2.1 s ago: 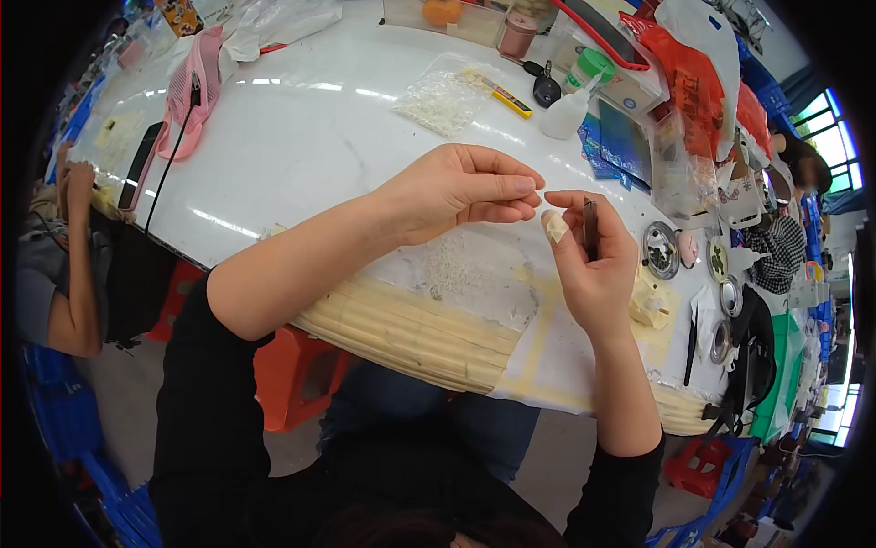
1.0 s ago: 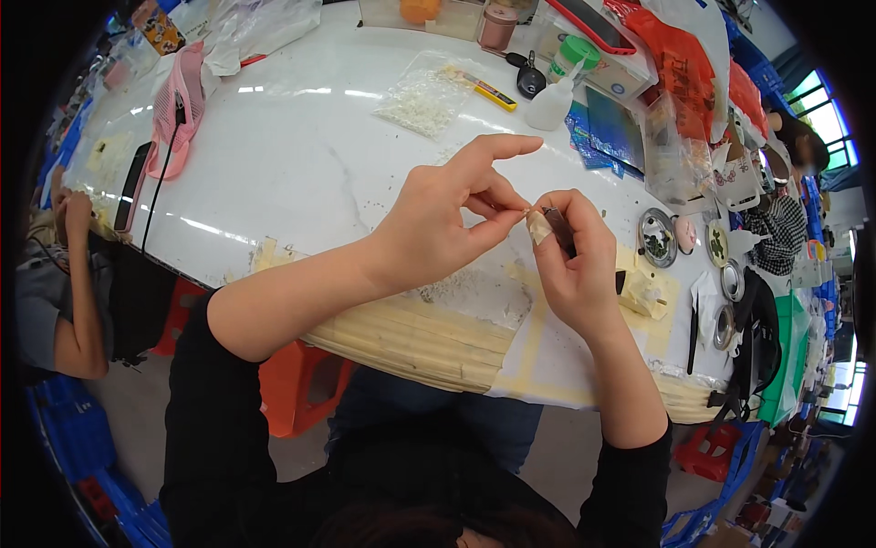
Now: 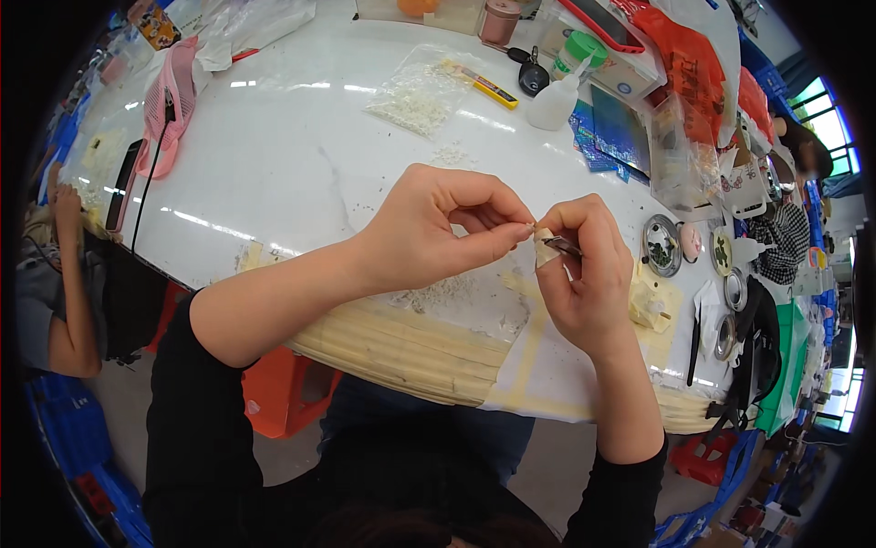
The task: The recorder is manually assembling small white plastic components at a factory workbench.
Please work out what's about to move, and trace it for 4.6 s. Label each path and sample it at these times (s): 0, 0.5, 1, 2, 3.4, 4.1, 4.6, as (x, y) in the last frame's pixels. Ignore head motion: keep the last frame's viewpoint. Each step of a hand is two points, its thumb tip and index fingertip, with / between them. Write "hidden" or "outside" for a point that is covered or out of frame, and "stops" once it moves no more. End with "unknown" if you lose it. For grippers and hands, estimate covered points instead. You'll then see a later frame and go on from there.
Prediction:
right hand: (541, 250)/(549, 227) (529, 238)/(562, 240) (534, 239)/(560, 244) (535, 255)/(557, 244) (523, 251)/(563, 246) (530, 248)/(562, 244) (531, 253)/(556, 247)

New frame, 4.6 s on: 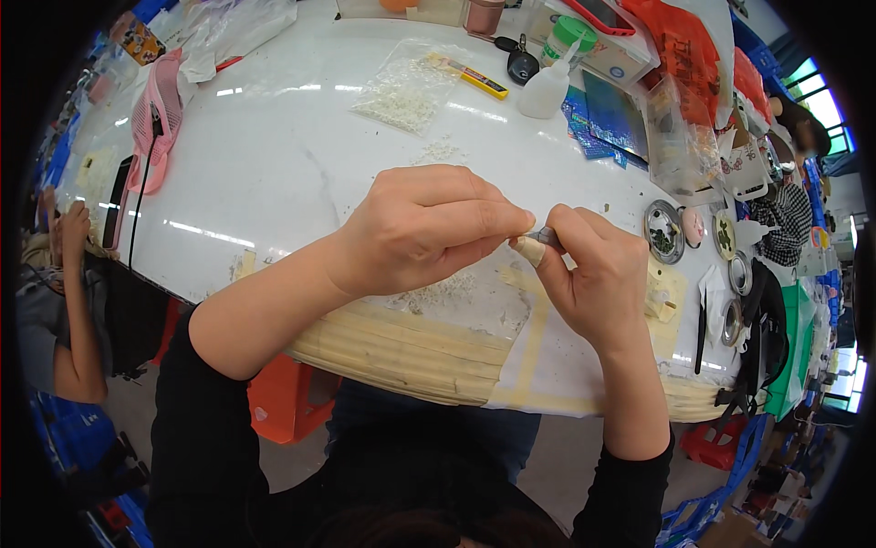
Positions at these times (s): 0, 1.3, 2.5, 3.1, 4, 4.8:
small metal trimming blade: (547, 237) (590, 249) (551, 225) (546, 229) (561, 224) (571, 236)
tiny white plastic component: (528, 232) (523, 207) (533, 213) (532, 217) hidden hidden
left hand: (494, 227)/(525, 216) (510, 211)/(517, 224) (506, 218)/(521, 207) (503, 219)/(520, 209) (441, 227)/(435, 221) (500, 209)/(500, 187)
right hand: (528, 246)/(553, 239) (549, 247)/(526, 202) (510, 227)/(547, 245) (514, 234)/(545, 251) (521, 223)/(562, 247) (527, 234)/(527, 214)

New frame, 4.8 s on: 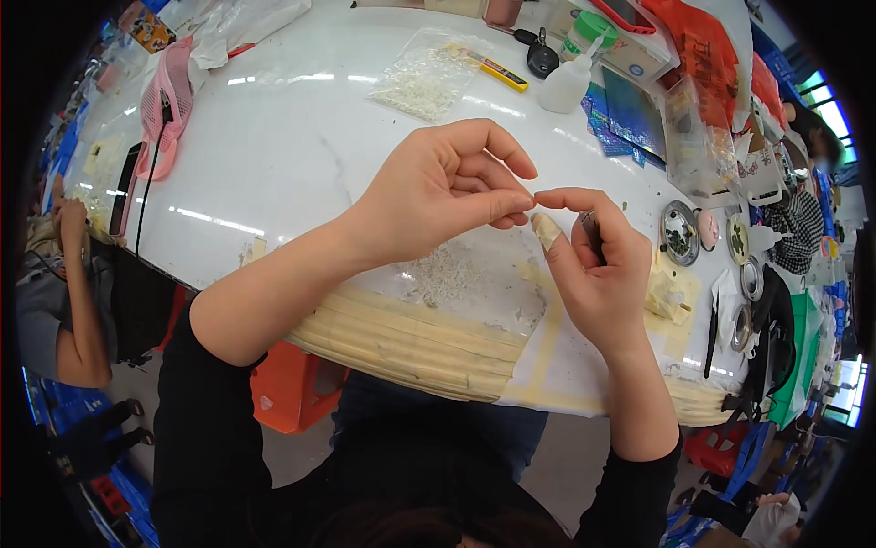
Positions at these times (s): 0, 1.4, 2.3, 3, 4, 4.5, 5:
small metal trimming blade: (591, 233) (592, 250) (562, 217) (558, 220) (556, 221) (552, 227) (575, 217)
tiny white plastic component: (534, 200) (535, 202) (536, 210) hidden (534, 216) (530, 221) (531, 208)
left hand: (521, 203)/(521, 181) (525, 209)/(530, 208) (514, 208)/(525, 200) unknown
right hand: (546, 229)/(547, 209) (556, 237)/(548, 208) (538, 233)/(573, 226) (536, 231)/(569, 227) (540, 231)/(569, 231) (539, 237)/(566, 237) (548, 232)/(576, 230)

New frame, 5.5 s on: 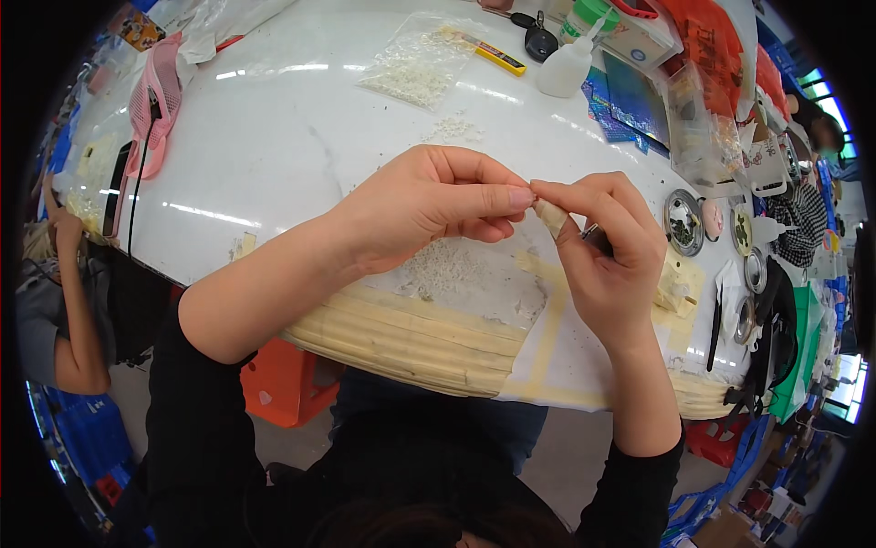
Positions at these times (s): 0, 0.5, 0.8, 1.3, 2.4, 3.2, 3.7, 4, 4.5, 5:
small metal trimming blade: (595, 238) (608, 240) (575, 243) (596, 235) (563, 201) (561, 208) stops
tiny white plastic component: (531, 189) (529, 198) (529, 190) (533, 190) (543, 195) (544, 201) (541, 208) stops
left hand: (518, 192)/(524, 199) (523, 207)/(522, 214) (522, 196)/(527, 195) (520, 206)/(527, 203) (516, 205)/(535, 194) (512, 206)/(537, 195) stops
right hand: (568, 226)/(545, 185) (568, 236)/(540, 197) (562, 228)/(538, 190) (568, 228)/(542, 182) (535, 217)/(568, 213) (539, 217)/(571, 223) (542, 223)/(568, 225) (546, 224)/(570, 227) (541, 219)/(578, 230) (546, 219)/(578, 230)

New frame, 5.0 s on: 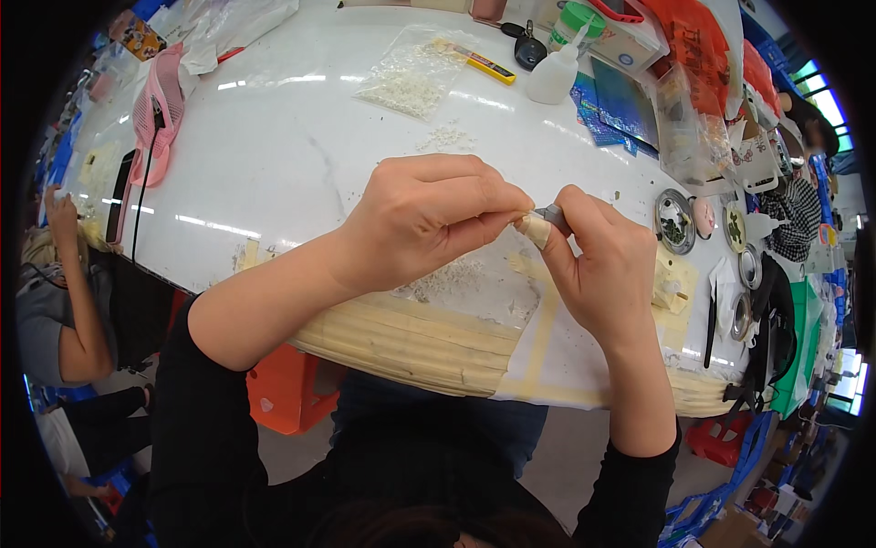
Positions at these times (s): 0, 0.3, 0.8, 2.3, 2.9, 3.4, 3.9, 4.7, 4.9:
small metal trimming blade: (552, 215) (550, 220) (557, 209) (559, 207) (558, 207) (591, 226) (583, 233) (598, 239) (594, 242)
tiny white plastic component: (531, 211) (531, 214) (523, 184) hidden hidden hidden hidden hidden hidden
left hand: (497, 211)/(525, 202) (496, 213)/(525, 202) (513, 183)/(524, 195) (476, 192)/(470, 184) (491, 201)/(486, 196) (507, 184)/(508, 176) (514, 200)/(492, 180) (516, 210)/(520, 205) (512, 210)/(520, 206)
right hand: (537, 221)/(568, 231) (529, 229)/(561, 231) (534, 221)/(566, 225) (537, 219)/(569, 225) (541, 218)/(565, 221) (538, 223)/(536, 205) (534, 227)/(532, 211) (546, 227)/(540, 200) (552, 232)/(538, 197)

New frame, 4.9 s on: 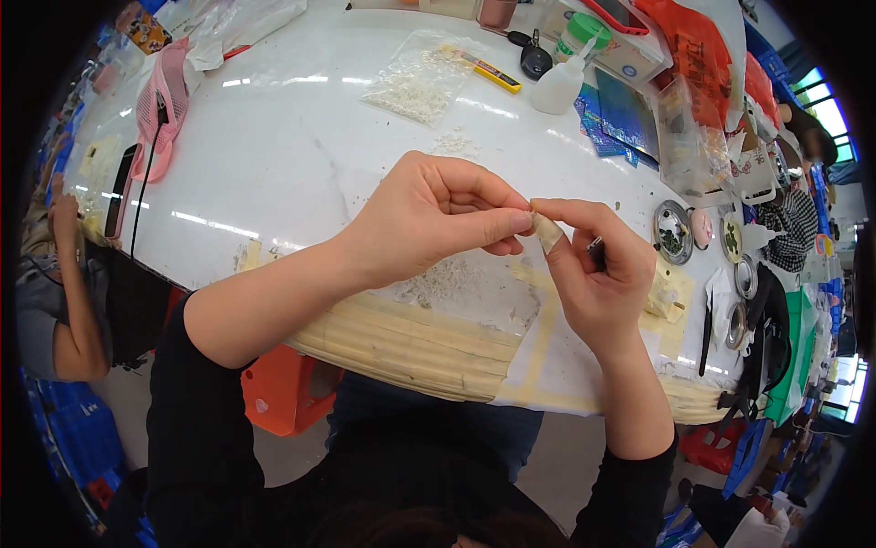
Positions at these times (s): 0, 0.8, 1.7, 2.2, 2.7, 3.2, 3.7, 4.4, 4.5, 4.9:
small metal trimming blade: (595, 252) (552, 223) (550, 226) (551, 227) (569, 220) (587, 248) (588, 258) (601, 245) (599, 249) (588, 255)
tiny white plastic component: (531, 208) (532, 219) (531, 221) (525, 212) (522, 204) (529, 208) (530, 232) (535, 214) stops
right hand: (554, 241)/(542, 207) (528, 235)/(563, 234) (535, 236)/(560, 237) (533, 235)/(562, 238) (542, 233)/(553, 216) (564, 241)/(539, 202) (556, 253)/(528, 221) (547, 234)/(543, 212) (550, 235)/(544, 213) (554, 242)/(540, 215)

